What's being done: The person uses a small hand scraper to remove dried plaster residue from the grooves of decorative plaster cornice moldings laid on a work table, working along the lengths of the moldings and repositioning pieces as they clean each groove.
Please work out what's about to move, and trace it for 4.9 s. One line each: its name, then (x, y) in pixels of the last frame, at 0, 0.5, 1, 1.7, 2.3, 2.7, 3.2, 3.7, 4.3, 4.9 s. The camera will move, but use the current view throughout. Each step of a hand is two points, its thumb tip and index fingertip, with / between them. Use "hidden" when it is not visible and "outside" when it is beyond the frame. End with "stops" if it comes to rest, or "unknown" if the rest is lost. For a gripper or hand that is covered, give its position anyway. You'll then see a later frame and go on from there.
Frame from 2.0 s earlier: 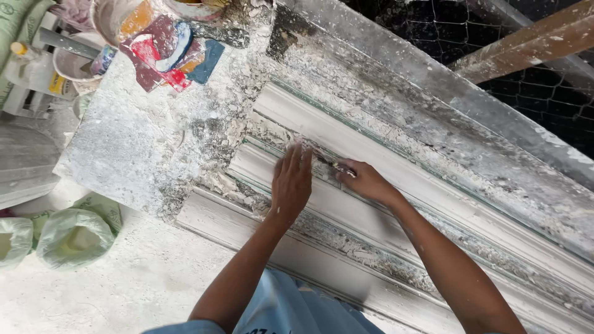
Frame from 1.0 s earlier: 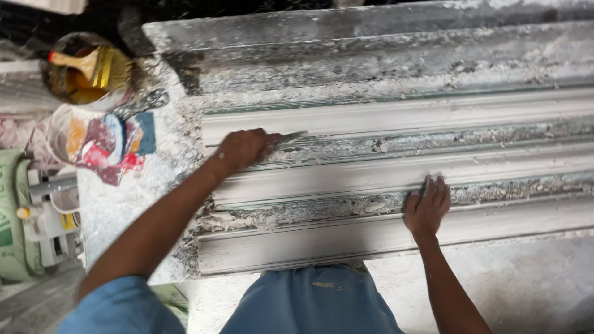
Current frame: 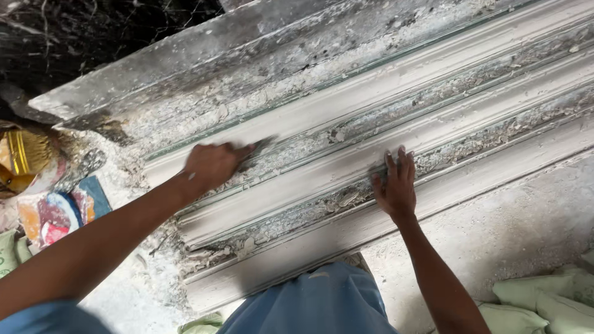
small hand scraper with purple handle: (249, 151) (270, 140) (308, 120) (318, 118) (369, 99) (360, 106) (371, 101) (409, 84) (425, 72) (461, 61)
left hand: (244, 165)/(254, 146) (264, 147)/(278, 136) (302, 130)/(313, 118) (326, 128)/(323, 113) (370, 108)/(381, 91) (357, 115)/(367, 99) (369, 107)/(375, 97) (400, 89)/(410, 80) (427, 77)/(425, 70) (457, 65)/(462, 53)
right hand: (375, 174)/(388, 153) (370, 176)/(384, 153) (383, 175)/(391, 155) (483, 114)/(499, 92) (478, 117)/(497, 92) (478, 117)/(497, 93) (479, 115)/(499, 91) (481, 113)/(497, 90) (518, 107)/(530, 84) (581, 44)/(582, 30)

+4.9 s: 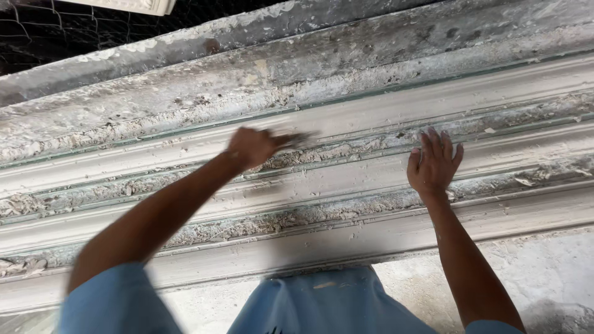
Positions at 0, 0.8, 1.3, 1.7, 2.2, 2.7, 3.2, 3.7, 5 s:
small hand scraper with purple handle: (286, 141) (297, 142) (337, 131) (408, 118) (418, 118) (452, 113) (474, 105) (501, 106) (469, 107)
left hand: (277, 145)/(292, 134) (287, 149)/(301, 137) (321, 138)/(346, 127) (397, 123)/(415, 112) (402, 120)/(415, 109) (438, 118)/(453, 107) (459, 107)/(469, 99) (482, 111)/(497, 98) (473, 111)/(485, 96)
right hand: (415, 148)/(421, 133) (419, 151)/(428, 131) (417, 153)/(431, 131) (405, 157)/(418, 135) (545, 120)/(557, 102) (544, 124)/(552, 104) (548, 124)/(558, 103) (546, 124)/(556, 105) outside

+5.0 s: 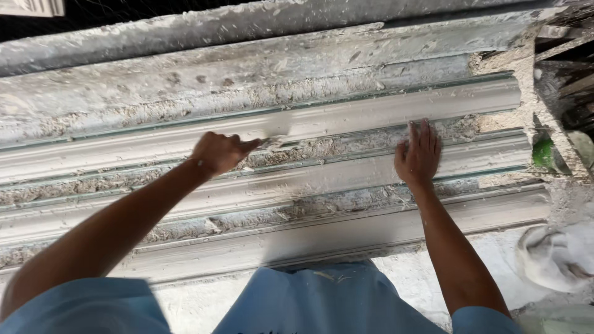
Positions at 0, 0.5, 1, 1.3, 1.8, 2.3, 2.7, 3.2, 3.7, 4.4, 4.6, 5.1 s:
small hand scraper with purple handle: (259, 144) (286, 150) (311, 155) (323, 177) (245, 250) outside outside outside outside outside outside outside
left hand: (263, 148)/(275, 134) (271, 155)/(290, 144) (308, 163)/(315, 148) (316, 189)/(311, 176) (250, 266)/(245, 252) outside outside outside outside outside outside outside
right hand: (401, 141)/(411, 120) (401, 144)/(409, 126) (415, 161)/(418, 146) (399, 187)/(399, 182) (293, 211)/(292, 208) (157, 291)/(168, 289) (81, 322)/(75, 307) outside outside outside outside outside

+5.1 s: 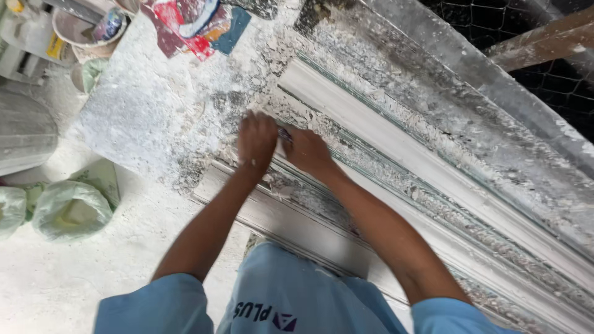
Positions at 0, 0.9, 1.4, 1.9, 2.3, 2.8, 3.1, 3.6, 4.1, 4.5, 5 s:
small hand scraper with purple handle: (279, 131) (301, 126) (350, 155) (303, 131) (358, 168) (386, 192) (338, 162) (423, 219) (290, 124) (387, 187) (320, 144)
left hand: (271, 136)/(269, 120) (292, 139)/(295, 127) (351, 159)/(350, 152) (289, 129)/(306, 124) (351, 169)/(359, 162) (379, 187)/(369, 182) (324, 162)/(338, 156) (418, 219)/(411, 216) (283, 128)/(295, 115) (382, 189)/(390, 185) (315, 146)/(325, 140)
right hand: (287, 141)/(289, 141) (338, 185)/(326, 170) (412, 253)/(427, 247) (407, 249)/(422, 242) (408, 255)/(424, 249) (406, 257)/(422, 251) stops

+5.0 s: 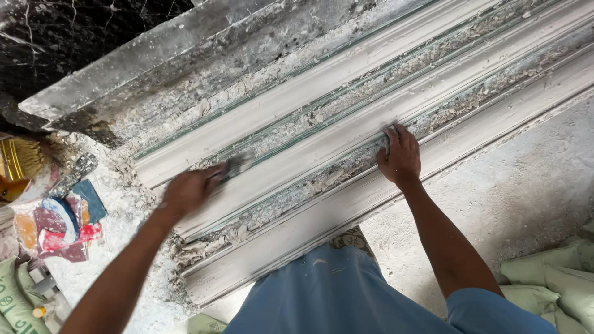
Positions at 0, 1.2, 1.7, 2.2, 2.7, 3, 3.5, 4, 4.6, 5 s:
small hand scraper with purple handle: (223, 173) (378, 89) (350, 90) (327, 124) (358, 81) (354, 114) (381, 83) (447, 52) (418, 72) (421, 71)
left hand: (221, 180)/(225, 165) (375, 96)/(381, 87) (355, 93)/(350, 85) (318, 136)/(333, 118) (362, 89)/(352, 85) (343, 123)/(358, 107) (385, 89)/(379, 80) (447, 55)/(439, 56) (410, 84)/(410, 75) (405, 83)/(422, 66)
right hand: (383, 149)/(387, 129) (396, 147)/(396, 129) (464, 99)/(471, 79) (469, 97)/(475, 78) (469, 97)/(471, 79) (464, 100)/(471, 82) (468, 98)/(473, 81) (470, 102)/(473, 83) (463, 106)/(466, 88) (529, 64)/(532, 42)

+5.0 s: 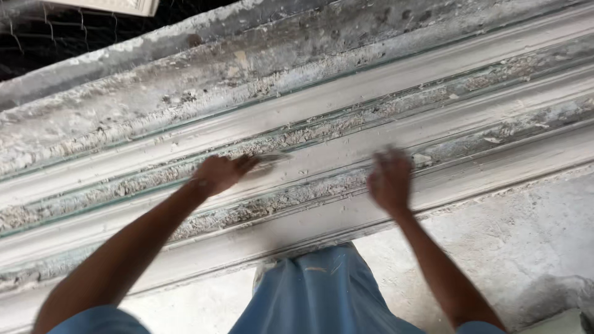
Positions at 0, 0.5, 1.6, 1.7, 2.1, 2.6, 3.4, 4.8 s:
small hand scraper with purple handle: (260, 161) (328, 136) (262, 151) (264, 150) (369, 116) (324, 135) (316, 143) (382, 190)
left hand: (239, 170)/(261, 156) (324, 141)/(325, 134) (260, 154)/(261, 146) (261, 153)/(262, 146) (364, 121)/(360, 120) (325, 136)/(330, 124) (310, 151)/(321, 135) (400, 203)/(380, 199)
right hand: (374, 174)/(377, 154) (410, 160)/(414, 139) (412, 163)/(416, 142) (413, 164)/(417, 142) (409, 162)/(415, 141) (452, 140)/(462, 117) (468, 140)/(482, 116) (395, 165)/(391, 163)

